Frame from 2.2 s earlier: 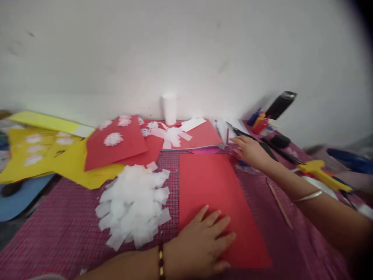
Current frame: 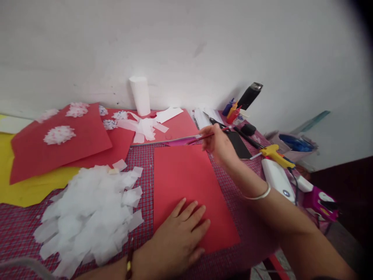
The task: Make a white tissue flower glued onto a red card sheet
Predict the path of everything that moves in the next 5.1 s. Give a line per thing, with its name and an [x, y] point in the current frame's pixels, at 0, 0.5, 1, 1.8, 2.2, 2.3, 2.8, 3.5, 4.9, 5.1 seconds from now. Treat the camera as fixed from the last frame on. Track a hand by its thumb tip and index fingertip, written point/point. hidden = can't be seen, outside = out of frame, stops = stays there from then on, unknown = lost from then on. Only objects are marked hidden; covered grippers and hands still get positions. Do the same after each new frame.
red card sheet: [189, 191] [189, 191] [189, 191] [189, 191] [189, 191] [189, 191] [189, 191] [189, 191] [193, 216] [196, 217]
red pencil: [201, 138] [195, 156] [193, 157] [192, 158] [194, 158] [194, 158] [195, 159] [197, 155] [232, 180] [228, 175]
left hand: [207, 250]/[211, 223] [206, 242]/[208, 222] [203, 225]/[206, 220] [204, 230]/[208, 221] [204, 234]/[208, 222] [204, 233]/[208, 222] [204, 235]/[208, 223] [204, 234]/[207, 222] outside [223, 261]/[213, 229]
right hand: [215, 123]/[201, 134] [185, 154]/[183, 156] [181, 159]/[179, 160] [182, 159]/[180, 160] [182, 159]/[180, 160] [183, 158]/[180, 160] [184, 159]/[181, 160] [186, 155]/[183, 157] [219, 173]/[213, 180] [214, 171]/[210, 174]

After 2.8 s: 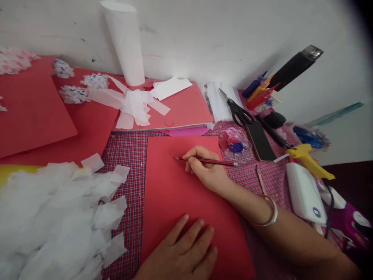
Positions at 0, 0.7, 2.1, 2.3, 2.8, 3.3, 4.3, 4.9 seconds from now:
red card sheet: [189, 202] [189, 202] [195, 237] [199, 240] [192, 234] [196, 227] [193, 231] [193, 231]
red pencil: [206, 161] [209, 157] [244, 188] [240, 181] [236, 175] [237, 185] [212, 182] [210, 183]
left hand: [208, 267]/[214, 249] [209, 266]/[214, 249] outside outside/[221, 259] [191, 225]/[191, 197] [209, 265]/[214, 230] [214, 266]/[215, 231] [215, 266]/[215, 231]
right hand: [188, 160]/[184, 161] [192, 155]/[189, 158] [249, 200]/[236, 207] [238, 190]/[229, 192] [232, 177]/[227, 176] [222, 184]/[221, 187] [192, 185]/[189, 187] [191, 185]/[187, 186]

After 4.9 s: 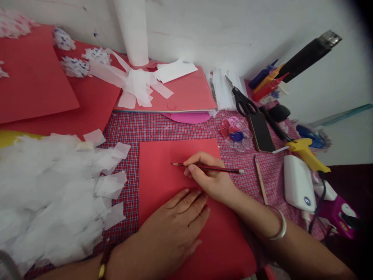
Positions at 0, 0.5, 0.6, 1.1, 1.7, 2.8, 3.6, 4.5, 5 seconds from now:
red pencil: [207, 168] [212, 162] [213, 161] [206, 155] [219, 94] stops
yellow hot glue gun: [302, 148] [302, 148] [302, 148] [302, 148] hidden [307, 148] outside [214, 161] [218, 155]
left hand: [206, 237]/[209, 209] [205, 237]/[209, 208] [205, 237]/[209, 209] [190, 224]/[209, 208] [188, 220]/[206, 207] outside outside/[236, 261] [200, 258]/[208, 240] [201, 258]/[210, 243]
right hand: [189, 166]/[185, 167] [196, 160]/[193, 162] [198, 158]/[195, 160] [209, 157]/[195, 145] [289, 82]/[288, 47] [302, 155]/[309, 145] outside/[328, 149] [202, 172]/[213, 172] [207, 166]/[204, 162]

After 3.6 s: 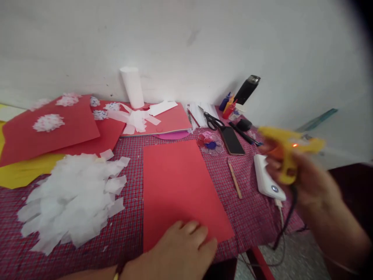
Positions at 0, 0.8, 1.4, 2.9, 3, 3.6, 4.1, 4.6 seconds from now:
yellow hot glue gun: [288, 145] [185, 158] [189, 155] [184, 155] [183, 155] [184, 157] [182, 155] [187, 156]
left hand: [212, 257]/[213, 239] [184, 241]/[192, 227] [185, 240]/[192, 228] [187, 255]/[192, 228] [187, 255]/[192, 228] [184, 252]/[192, 229] [186, 253]/[193, 229] [186, 255]/[192, 228]
right hand: [286, 149]/[260, 142] [178, 167]/[188, 167] [182, 163]/[185, 164] [178, 162]/[178, 160] [176, 163]/[178, 162] [178, 164]/[179, 165] [175, 162]/[178, 163] [179, 162]/[182, 161]

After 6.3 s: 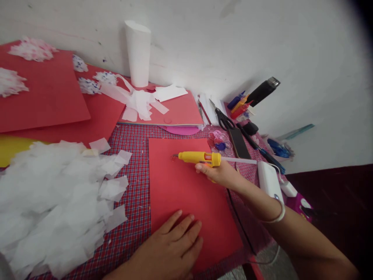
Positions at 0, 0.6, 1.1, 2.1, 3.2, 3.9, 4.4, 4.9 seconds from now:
yellow hot glue gun: [200, 158] [201, 156] [204, 161] [198, 163] [196, 158] [201, 165] [205, 163] [203, 159]
right hand: [194, 165]/[195, 170] [194, 162]/[194, 164] [197, 168]/[198, 169] [190, 170]/[188, 168] [190, 166]/[193, 169] [194, 173]/[189, 169] [198, 171]/[200, 170] [196, 166]/[197, 165]

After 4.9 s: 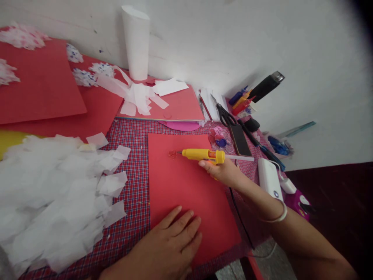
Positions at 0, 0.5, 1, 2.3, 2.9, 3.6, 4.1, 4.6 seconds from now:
yellow hot glue gun: [203, 156] [200, 152] [201, 152] [196, 155] [198, 160] [198, 160] [200, 162] [204, 162]
right hand: [196, 162]/[197, 162] [194, 158]/[196, 159] [194, 158]/[197, 165] [188, 163]/[181, 157] [192, 168]/[188, 164] [191, 168]/[186, 164] [192, 169]/[186, 163] [197, 169]/[190, 164]

